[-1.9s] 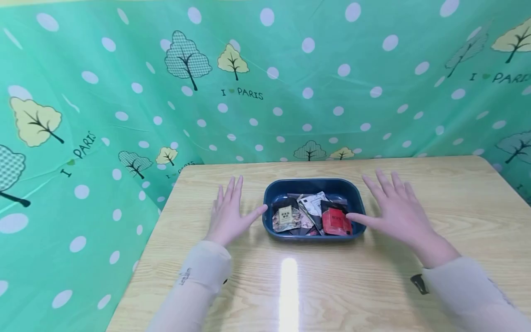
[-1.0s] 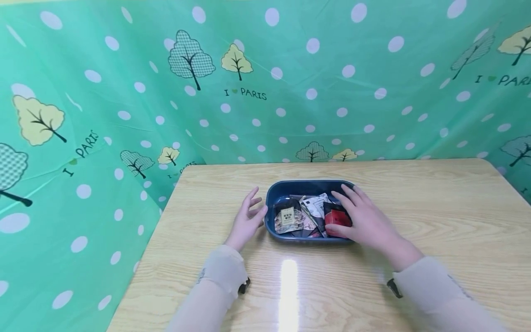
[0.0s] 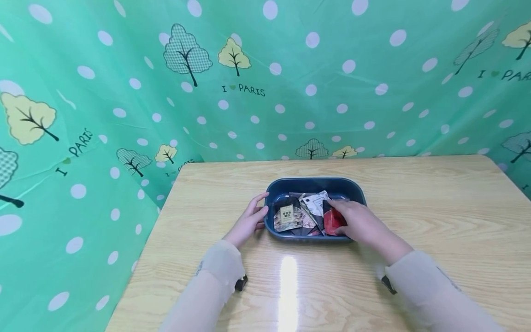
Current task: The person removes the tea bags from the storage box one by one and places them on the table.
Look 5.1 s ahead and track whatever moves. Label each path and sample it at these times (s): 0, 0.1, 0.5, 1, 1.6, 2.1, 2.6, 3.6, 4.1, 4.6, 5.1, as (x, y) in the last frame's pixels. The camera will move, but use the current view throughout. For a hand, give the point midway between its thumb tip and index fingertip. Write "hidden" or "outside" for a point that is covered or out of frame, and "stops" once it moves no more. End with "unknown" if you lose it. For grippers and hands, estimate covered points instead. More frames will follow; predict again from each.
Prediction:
red and black tea bag: (333, 218) (333, 218) (332, 220) (331, 224) (330, 221) (332, 213) (334, 214) (311, 252) (307, 265) stops
right hand: (330, 216) (330, 217) (329, 215) (330, 219) (332, 210) (343, 206) (346, 210) (324, 244) (317, 258) (315, 261) (313, 260)

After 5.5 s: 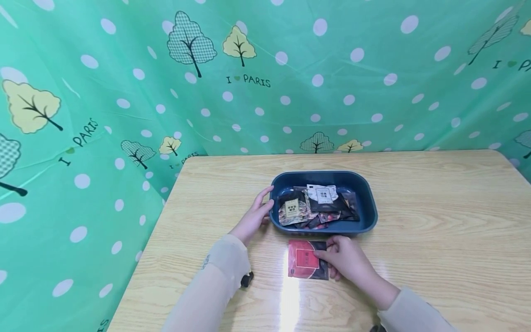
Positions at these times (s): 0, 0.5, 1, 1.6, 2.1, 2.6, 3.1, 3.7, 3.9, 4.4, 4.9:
right hand: (318, 254) (323, 252) (327, 247) (338, 203) (335, 198) (332, 198) (333, 200) (332, 202) (331, 203) (330, 204) (329, 211)

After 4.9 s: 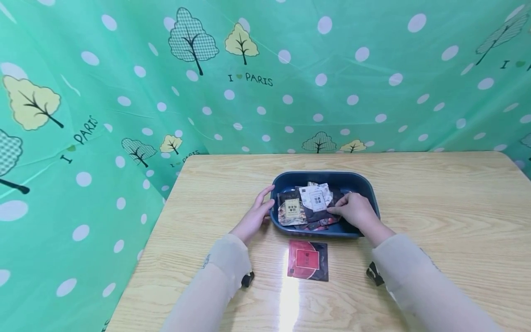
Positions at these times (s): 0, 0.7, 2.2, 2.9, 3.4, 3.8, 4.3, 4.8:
white and black tea bag: (318, 202) (315, 196) (346, 227) (344, 246) (343, 262) stops
right hand: (331, 212) (333, 200) (362, 240) (357, 258) (357, 277) stops

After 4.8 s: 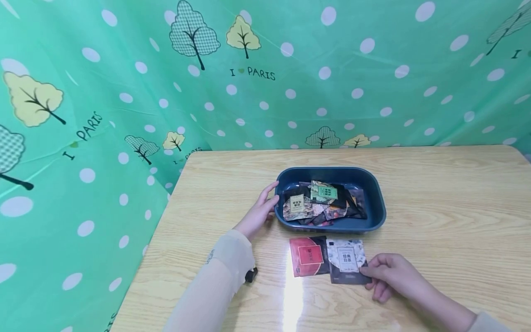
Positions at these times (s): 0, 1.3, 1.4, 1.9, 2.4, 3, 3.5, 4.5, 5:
right hand: (362, 277) (366, 273) (366, 273) (364, 271) (358, 227) (344, 202) (332, 196) (327, 204) (327, 206)

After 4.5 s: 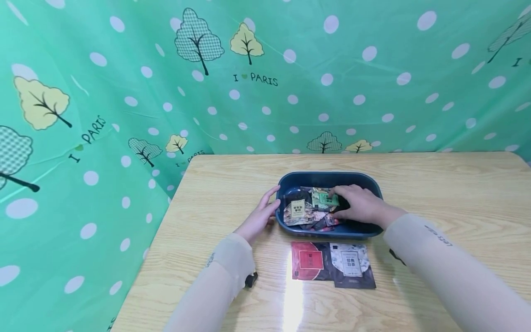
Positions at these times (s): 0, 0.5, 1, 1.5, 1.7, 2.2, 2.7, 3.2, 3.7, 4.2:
green and black tea bag: (329, 200) (330, 203) (332, 203) (336, 209) (338, 212) (327, 243) (318, 284) (315, 301) stops
right hand: (328, 208) (327, 210) (330, 210) (335, 218) (335, 223) (323, 256) (313, 301) (310, 318) stops

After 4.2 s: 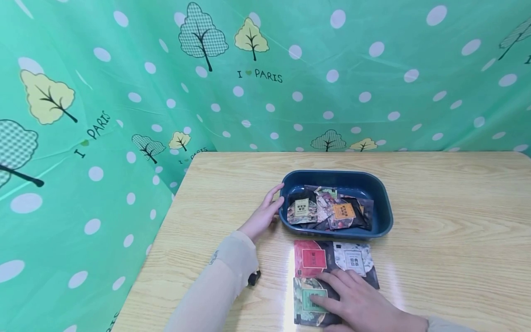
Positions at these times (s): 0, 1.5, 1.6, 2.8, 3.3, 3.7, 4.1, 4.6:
orange and black tea bag: (345, 213) (345, 213) (345, 213) (345, 213) (344, 213) (343, 211) (342, 209) (355, 198)
right hand: (311, 319) (308, 301) (310, 282) (341, 215) (339, 217) (338, 214) (337, 213) (352, 202)

